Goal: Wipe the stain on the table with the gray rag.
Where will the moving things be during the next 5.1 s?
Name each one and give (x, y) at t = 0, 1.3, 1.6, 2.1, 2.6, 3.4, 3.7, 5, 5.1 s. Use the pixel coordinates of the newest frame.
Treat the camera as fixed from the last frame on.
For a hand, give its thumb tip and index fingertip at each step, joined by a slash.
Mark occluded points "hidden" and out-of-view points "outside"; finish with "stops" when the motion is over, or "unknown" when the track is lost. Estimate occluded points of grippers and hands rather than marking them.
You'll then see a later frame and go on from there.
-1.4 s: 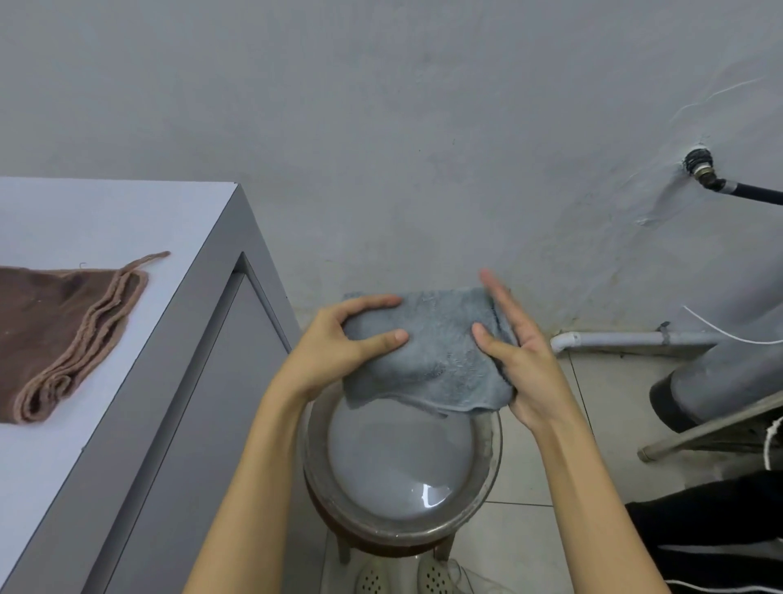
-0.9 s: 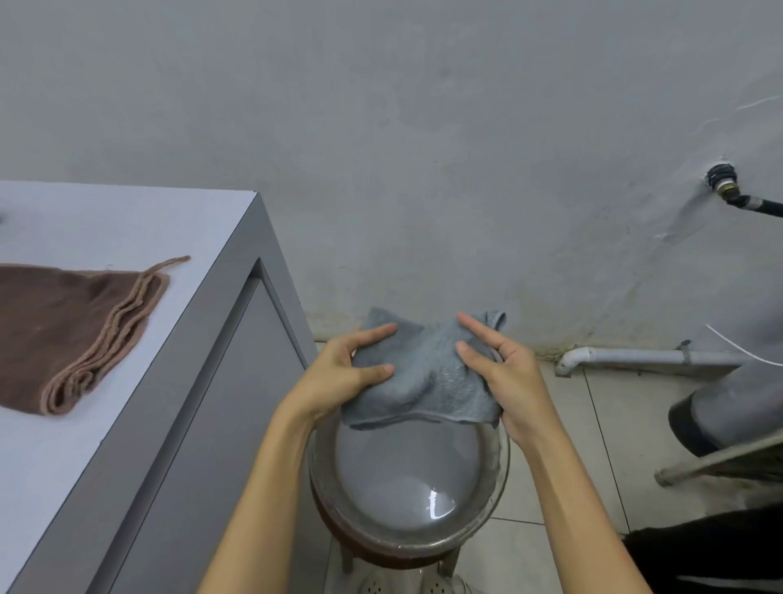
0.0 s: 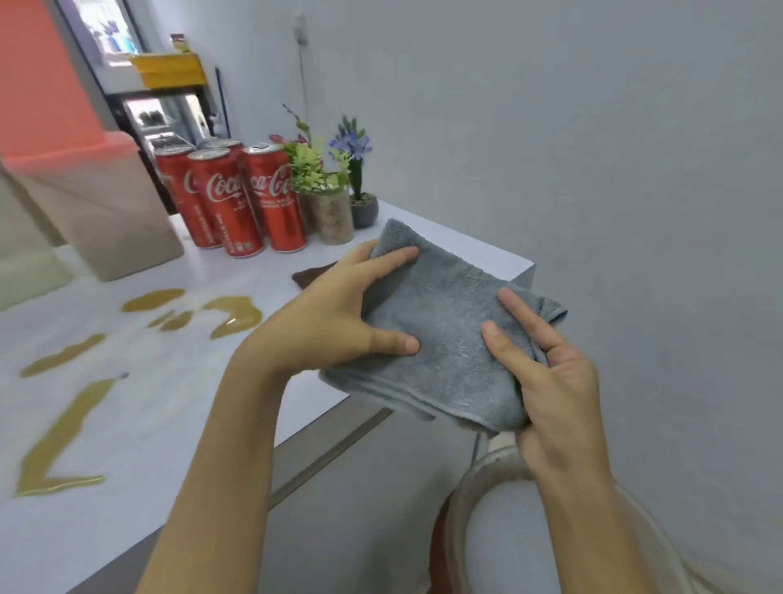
gray rag: (443, 333) (286, 356) (287, 355) (288, 342) (312, 314) (337, 312) (323, 326) (269, 297) (249, 305)
brown cloth: (312, 276) (400, 283) (407, 283) (440, 274) stops
left hand: (425, 344)/(423, 243) (217, 295)/(289, 261) (235, 294)/(302, 261) (235, 282)/(309, 250) (239, 263)/(270, 261) (185, 266)/(222, 248) (60, 315)/(113, 295) (20, 309)/(63, 283) (15, 306)/(57, 279)
right hand: (482, 331)/(495, 291) (317, 280)/(309, 262) (321, 284)/(315, 266) (334, 232)/(331, 230) (315, 225)/(317, 209) (257, 320)/(273, 285) (237, 334)/(257, 293) (198, 295)/(226, 264) (177, 302)/(186, 276)

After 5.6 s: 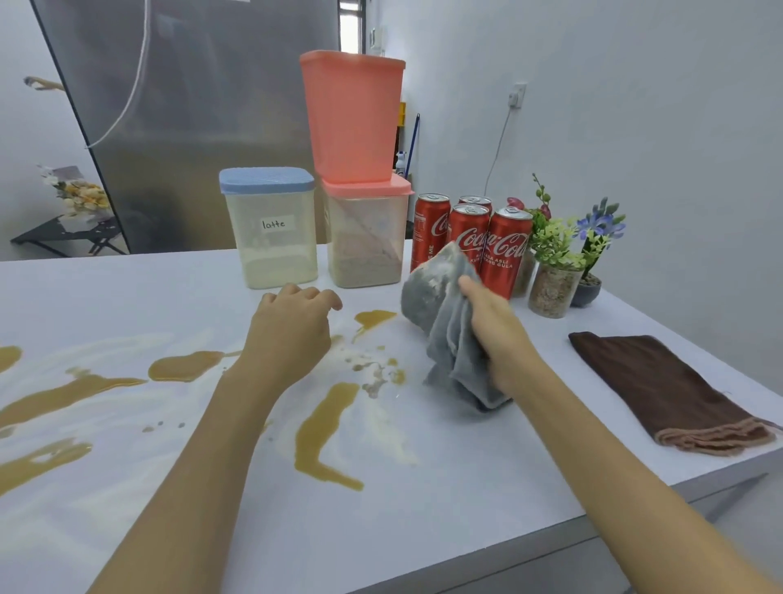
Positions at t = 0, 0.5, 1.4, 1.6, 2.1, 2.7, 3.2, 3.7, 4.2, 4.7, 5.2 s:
gray rag: (455, 328) (484, 336) (444, 355) (450, 347) (397, 335) (441, 309) (414, 322) (384, 352) (397, 323) (401, 327) (455, 397)
left hand: (314, 306)/(337, 292) (320, 316)/(343, 298) (328, 320)/(354, 302) (324, 316)/(345, 299) (267, 321)/(287, 305) (279, 304)/(295, 277) (295, 346)/(299, 318) (292, 309)/(302, 286) (265, 314)/(282, 291) (280, 316)/(300, 293) (264, 317)/(287, 303)
right hand: (455, 277)/(434, 291) (458, 269)/(454, 297) (394, 334)/(392, 322) (400, 317)/(411, 308) (345, 313)/(350, 304) (421, 251)/(417, 288) (382, 290)/(398, 290) (350, 322)/(364, 343) (358, 298)/(365, 296) (380, 272)/(373, 303) (409, 380)/(410, 343)

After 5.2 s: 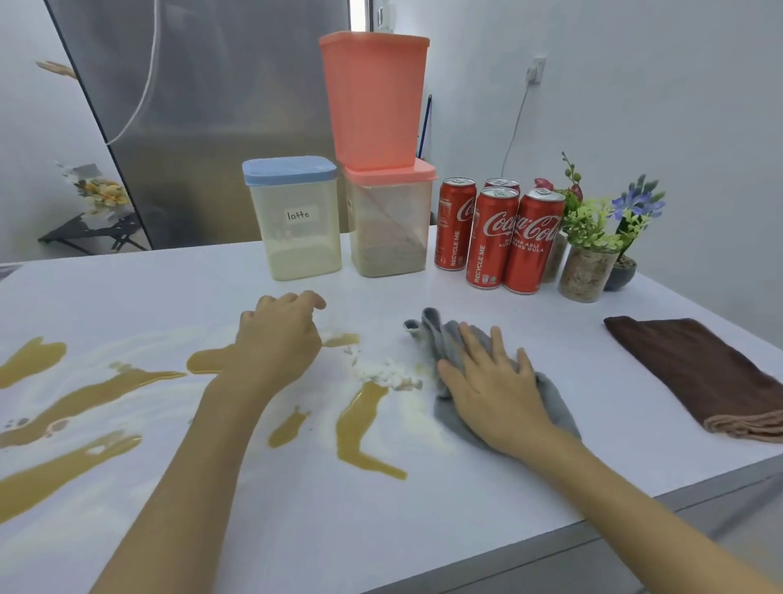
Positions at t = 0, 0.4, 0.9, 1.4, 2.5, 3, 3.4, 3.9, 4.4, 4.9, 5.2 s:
gray rag: (492, 385) (349, 376) (469, 403) (339, 413) (282, 379) (388, 319) (291, 348) (386, 336) (396, 371) (257, 493) (194, 454)
left hand: (297, 309)/(317, 294) (265, 301)/(284, 281) (257, 313)/(275, 288) (212, 294)/(235, 275) (172, 303)/(188, 292) (217, 335)/(241, 331) (176, 324)/(198, 306) (193, 328)/(213, 307) (212, 340)/(240, 307) (101, 325)/(139, 297) (79, 299)/(111, 276)
right hand: (447, 369)/(442, 331) (336, 333)/(339, 340) (455, 330)/(445, 358) (292, 389)/(333, 349) (247, 329)/(256, 350) (359, 285)/(377, 282) (263, 304)/(269, 330) (341, 310)/(350, 291) (362, 313)/(366, 341) (206, 459)/(271, 384) (153, 419)/(219, 366)

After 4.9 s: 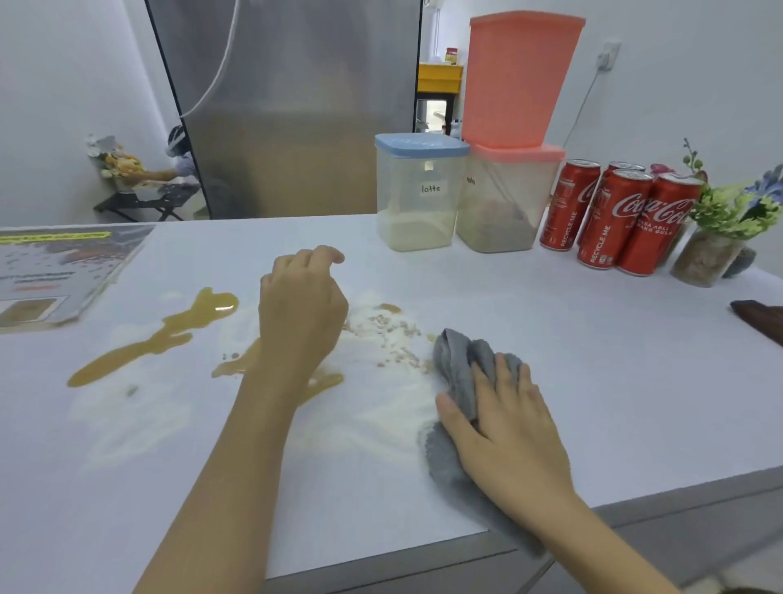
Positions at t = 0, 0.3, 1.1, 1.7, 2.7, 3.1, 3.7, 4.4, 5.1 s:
gray rag: (477, 423) (391, 391) (419, 342) (505, 313) (400, 366) (515, 326) (379, 320) (413, 291) (454, 341)
left hand: (312, 274)/(331, 252) (291, 250)/(306, 232) (322, 267)/(335, 255) (320, 289)/(333, 280) (314, 293)/(329, 275) (318, 290)/(334, 275) (320, 282)/(323, 274) (316, 282)/(325, 274) (294, 278)/(307, 256)
right hand: (443, 389)/(462, 335) (362, 358)/(399, 319) (399, 316)/(402, 292) (482, 281)/(485, 275) (370, 333)/(368, 313) (506, 271)/(497, 290) (355, 283)/(354, 289) (399, 261)/(400, 270) (431, 306)/(428, 300)

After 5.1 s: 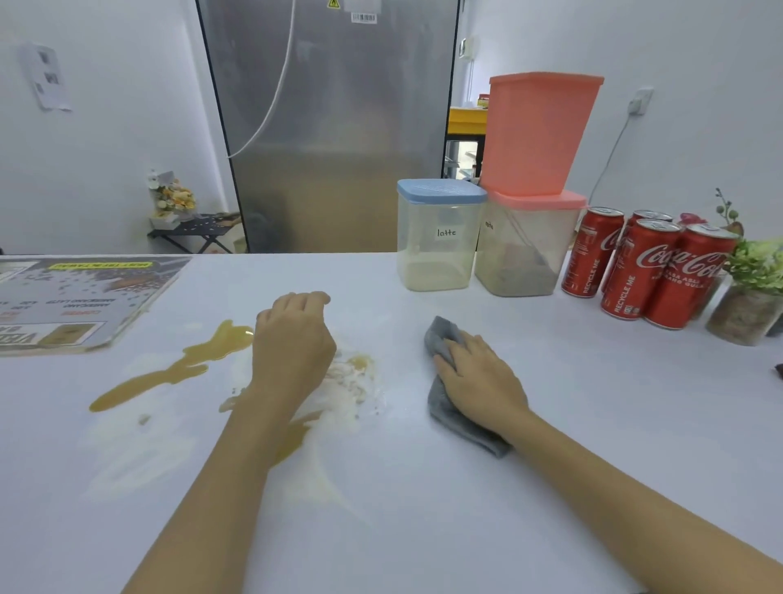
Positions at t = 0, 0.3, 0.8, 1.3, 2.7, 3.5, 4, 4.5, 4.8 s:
gray rag: (462, 389) (371, 419) (402, 468) (361, 429) (437, 287) (496, 263) (475, 287) (456, 224) (472, 330)
left hand: (305, 318)/(321, 297) (287, 323)/(309, 302) (224, 344)/(252, 323) (210, 307)/(240, 290) (234, 328)/(256, 323) (407, 204)/(423, 204) (414, 189)/(408, 186) (401, 65)/(411, 65) (438, 181)/(440, 185)
right hand: (440, 352)/(439, 344) (365, 362)/(362, 373) (394, 442)/(389, 405) (374, 366)/(348, 389) (458, 131)/(466, 179) (570, 88)/(547, 142) (551, 105)/(516, 134) (574, 70)/(526, 96) (562, 224)/(525, 247)

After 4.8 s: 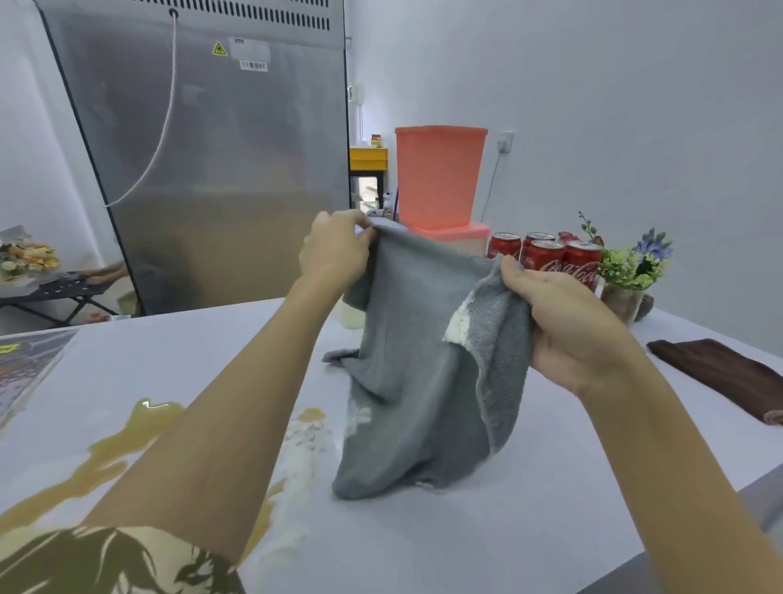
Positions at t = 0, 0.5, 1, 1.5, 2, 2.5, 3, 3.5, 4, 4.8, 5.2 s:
gray rag: (431, 361) (424, 425) (422, 421) (426, 423) (382, 414) (386, 417) (342, 405) (322, 413) (314, 447) (278, 467) (297, 464)
left hand: (370, 224)/(371, 227) (349, 319)/(358, 305) (316, 330)/(333, 324) (338, 338)/(353, 332) (184, 361)/(207, 350) (132, 402)/(161, 395) (113, 405)/(144, 396) (123, 405)/(151, 390) (120, 410)/(147, 397) (191, 354)/(214, 351) (278, 388)/(295, 372)
right hand: (494, 257)/(468, 280) (471, 368)/(481, 364) (462, 402)/(449, 383) (353, 420)/(351, 378) (320, 396)/(314, 361) (343, 376)/(340, 357) (302, 378)/(271, 362) (323, 458)/(323, 398) (313, 443)/(331, 447) (247, 459)/(285, 397) (247, 470)/(286, 401)

